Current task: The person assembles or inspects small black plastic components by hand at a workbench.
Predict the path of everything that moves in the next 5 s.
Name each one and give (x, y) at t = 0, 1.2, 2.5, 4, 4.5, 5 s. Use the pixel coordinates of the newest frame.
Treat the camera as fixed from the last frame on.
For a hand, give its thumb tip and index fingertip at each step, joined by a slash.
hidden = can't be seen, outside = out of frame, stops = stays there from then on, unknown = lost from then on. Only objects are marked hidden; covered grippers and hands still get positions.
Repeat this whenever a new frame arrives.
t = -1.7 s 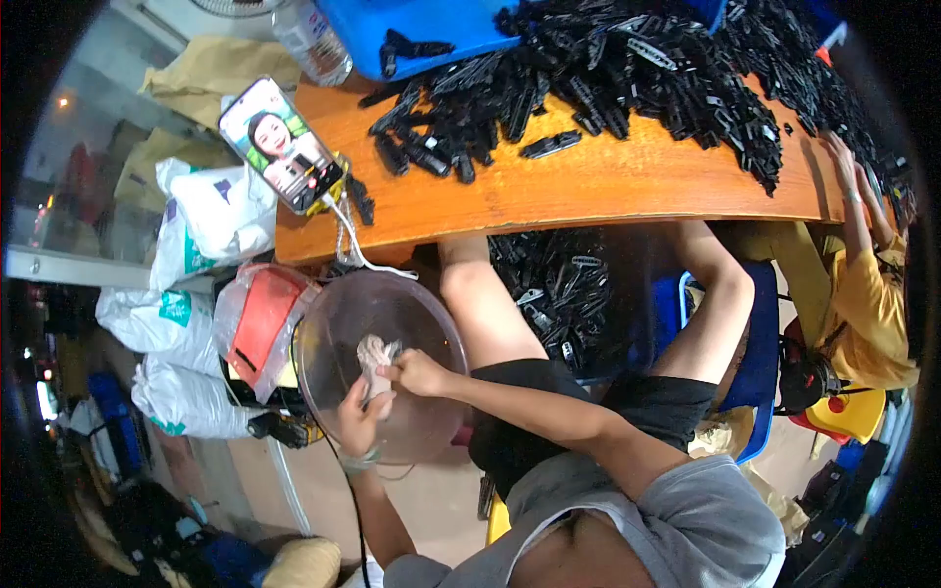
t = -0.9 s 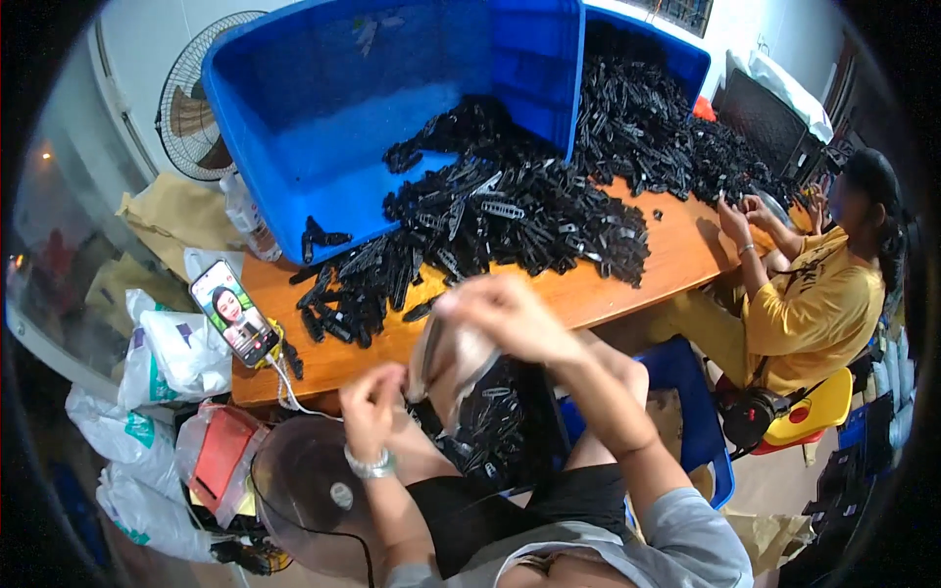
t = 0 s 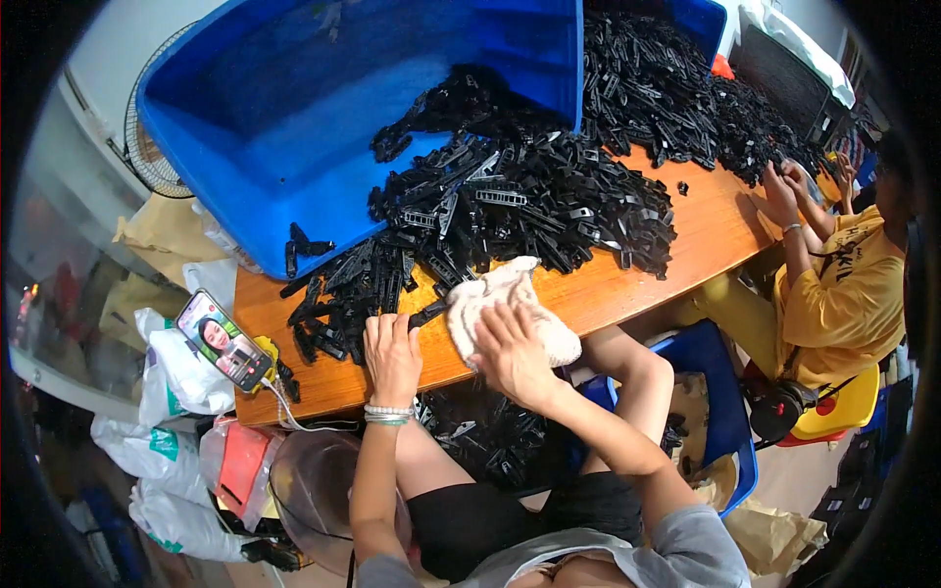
cream cloth with gray trim: (507, 306) (509, 278) stops
long black plastic clip: (426, 313) (546, 303) hidden hidden hidden hidden
small black plastic cap: hidden (593, 231) (530, 367) hidden hidden hidden
long black plastic clip: hidden hidden hidden (347, 511) (425, 360) (436, 362)
small black plastic cap: hidden hidden hidden (448, 314) (480, 326) (453, 356)
left hand: (414, 329)/(404, 313) (535, 310)/(529, 298) (488, 351)/(478, 334) (335, 508)/(336, 506) (416, 371)/(405, 362) (429, 369)/(425, 355)
right hand: (472, 354)/(476, 322) (588, 235)/(589, 228) (537, 380)/(529, 359) (456, 320)/(452, 305) (480, 337)/(472, 316) (469, 358)/(456, 340)

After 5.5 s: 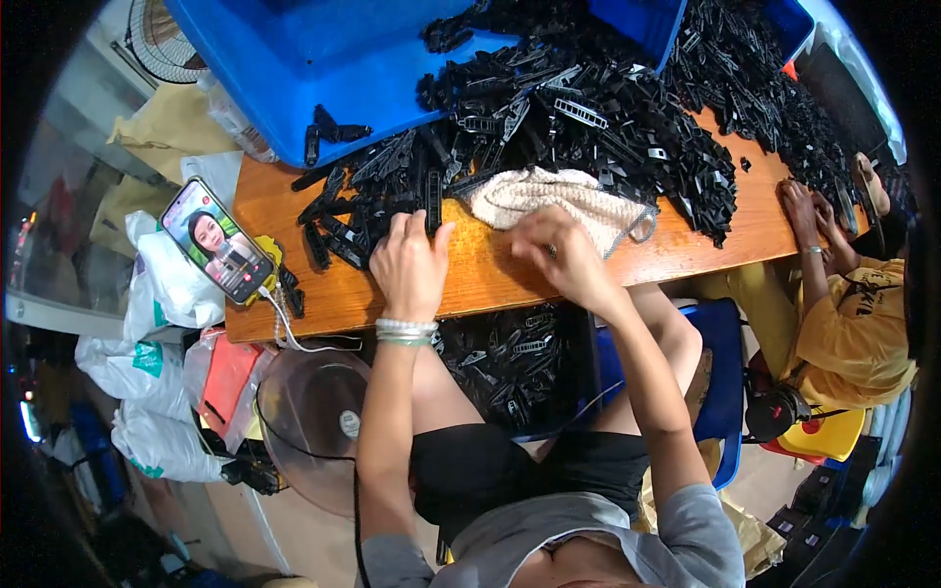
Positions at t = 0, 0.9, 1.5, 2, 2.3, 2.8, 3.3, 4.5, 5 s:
long black plastic clip: hidden (342, 455) (458, 277) (466, 273) (461, 277) (499, 284) (496, 291) hidden hidden
small black plastic cap: hidden hidden hidden hidden (700, 239) (533, 279) (514, 289) hidden hidden
long black plastic clip: hidden hidden hidden hidden hidden hidden hidden (362, 386) (508, 275)
left hand: (450, 230)/(427, 219) (341, 457)/(333, 451) (446, 290)/(456, 259) (467, 279)/(464, 246) (459, 287)/(453, 268) (490, 297)/(485, 274) (502, 303)/(486, 277) (363, 399)/(358, 396) (489, 283)/(492, 265)
right hand: (519, 255)/(514, 243) (610, 247)/(611, 225) (649, 213)/(665, 191) (697, 234)/(704, 216) (691, 245)/(698, 239) (536, 288)/(533, 268) (534, 306)/(528, 284) (547, 368)/(542, 351) (689, 242)/(694, 235)

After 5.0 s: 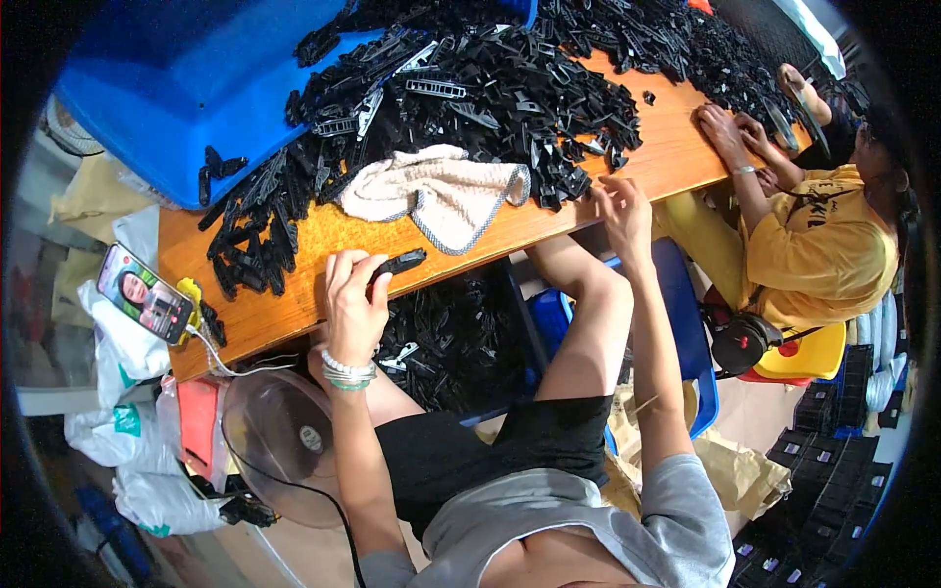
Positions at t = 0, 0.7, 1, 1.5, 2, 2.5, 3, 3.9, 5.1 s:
long black plastic clip: (398, 265) (398, 258) (393, 262) (371, 256) (364, 263) (404, 247) (403, 245) (400, 242) (408, 266)
small black plastic piece: (598, 185) (490, 321) (529, 321) hidden hidden hidden hidden hidden hidden
left hand: (382, 276)/(380, 259) (392, 270)/(383, 252) (387, 274)/(376, 256) (360, 263)/(356, 247) (356, 269)/(352, 254) (396, 256)/(383, 244) (427, 218)/(408, 213) (393, 252)/(380, 247) (401, 274)/(390, 258)
right hand: (594, 189)/(600, 181) (495, 323)/(487, 319) (535, 320)/(530, 313) (620, 449)/(617, 451) (597, 554)/(597, 556) (596, 406)/(587, 400) (419, 504)/(400, 504) (515, 279)/(510, 277) (578, 218)/(581, 207)

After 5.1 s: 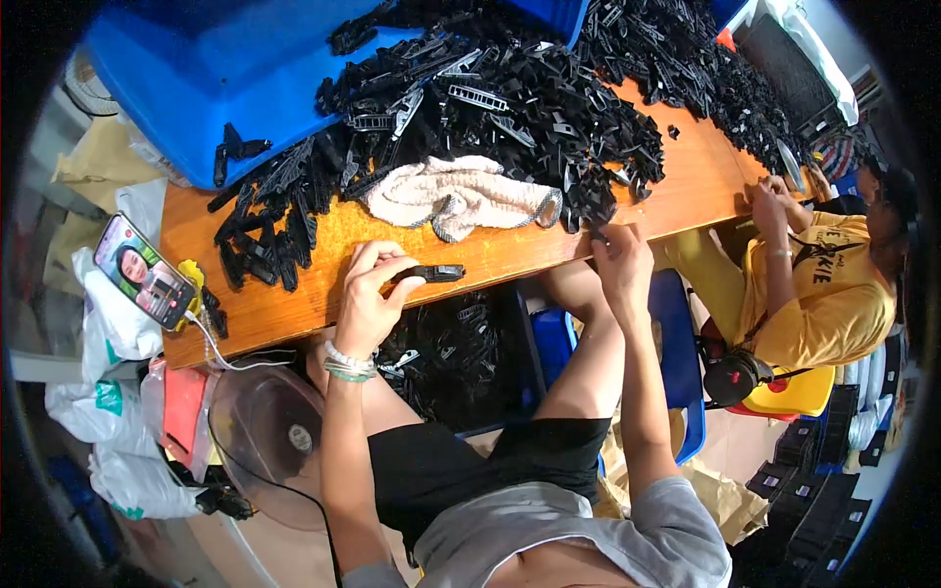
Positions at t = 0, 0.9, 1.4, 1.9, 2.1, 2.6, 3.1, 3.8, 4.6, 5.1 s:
small black plastic cap: (598, 234) (454, 275) hidden hidden hidden hidden hidden hidden hidden hidden
long black plastic clip: hidden hidden (310, 238) (301, 224) (299, 223) (340, 245) (360, 257) (406, 281) stops
small black plastic cap: hidden hidden hidden hidden hidden (458, 248) (474, 245) (444, 270) (435, 275) (426, 281)
left hand: (421, 281)/(412, 263) (429, 282)/(422, 268) (329, 232)/(303, 221) (303, 225)/(294, 221) (315, 239)/(312, 238) (341, 271)/(338, 262) (351, 276)/(344, 261) (398, 292)/(391, 262) (397, 290)/(396, 260) (401, 285)/(397, 255)
right hand: (598, 242)/(602, 232) (469, 283)/(462, 260) (489, 345)/(482, 324) (581, 208)/(592, 196) (580, 207)/(586, 189) (466, 259)/(463, 235) (486, 260)/(486, 237) (456, 283)/(451, 257) (450, 288)/(441, 264) (442, 292)/(435, 269)

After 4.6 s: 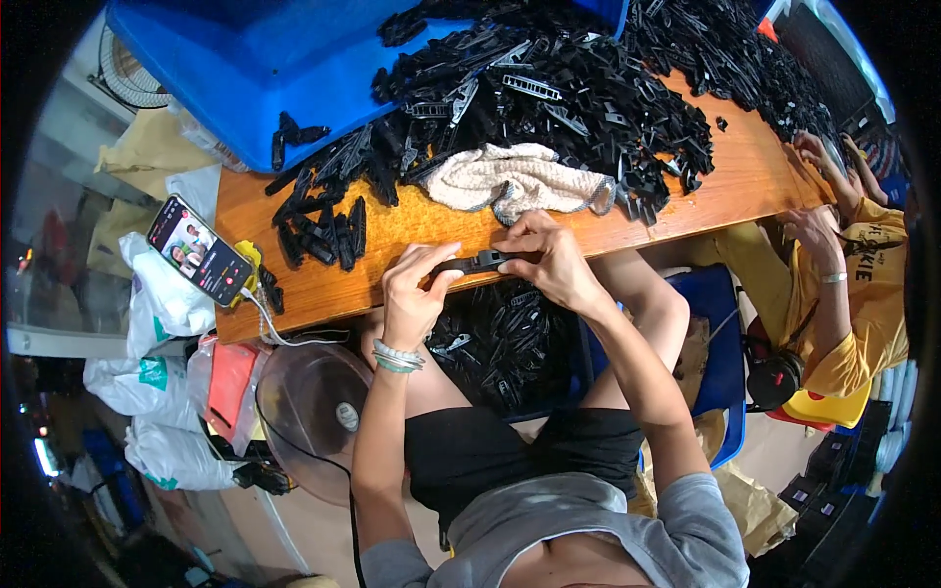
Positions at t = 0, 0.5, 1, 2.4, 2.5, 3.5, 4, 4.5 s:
long black plastic clip: hidden hidden (368, 192) (468, 258) (465, 253) (473, 251) (507, 314) (508, 332)
small black plastic cap: hidden hidden hidden (606, 234) (598, 236) (489, 245) (523, 309) (531, 325)
left hand: (454, 272)/(453, 243) (457, 267)/(455, 238) (371, 213)/(357, 195) (443, 266)/(448, 254) (454, 260)/(456, 247) (467, 260)/(465, 248) (484, 332)/(491, 315) (491, 342)/(495, 326)
right hand: (505, 272)/(497, 248) (497, 276)/(491, 253) (633, 236)/(643, 223) (623, 228)/(609, 212) (611, 230)/(597, 214) (495, 253)/(494, 235) (511, 327)/(514, 299) (516, 338)/(530, 338)

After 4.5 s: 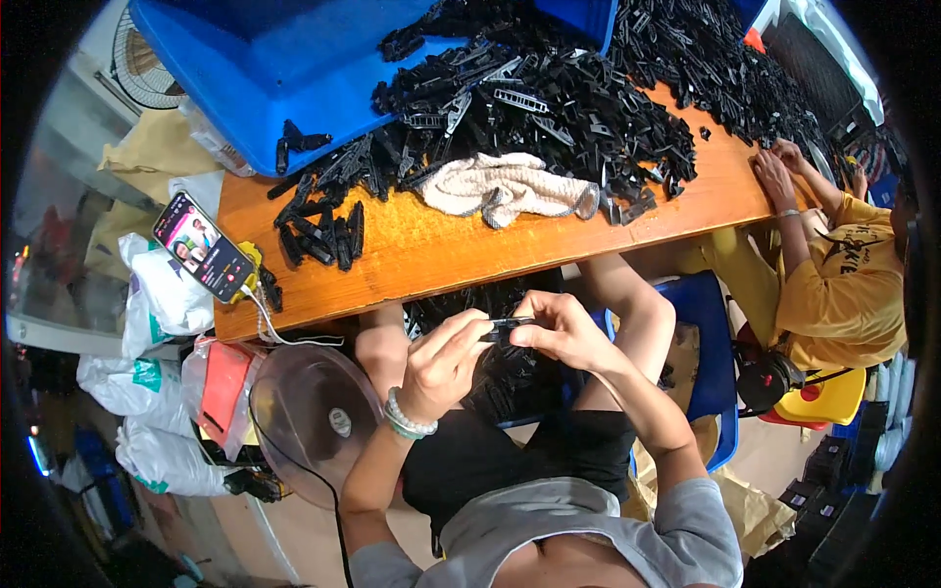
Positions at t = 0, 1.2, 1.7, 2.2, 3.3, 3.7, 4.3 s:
long black plastic clip: (498, 328) (481, 330) (478, 266) (478, 261) (516, 366) (549, 423) (501, 360)
small black plastic cap: (520, 322) (512, 322) (499, 263) (493, 256) (532, 362) (565, 417) (521, 359)
left hand: (482, 338)/(486, 321) (472, 334)/(472, 315) (464, 273)/(464, 259) (462, 269)/(459, 255) (490, 383)/(496, 362) (518, 449)/(522, 425) (487, 364)/(489, 343)
right hand: (506, 333)/(519, 335) (499, 335)/(494, 324) (504, 270)/(503, 257) (508, 265)/(502, 241) (515, 392)/(501, 359) (552, 459)/(524, 407) (514, 385)/(516, 341)

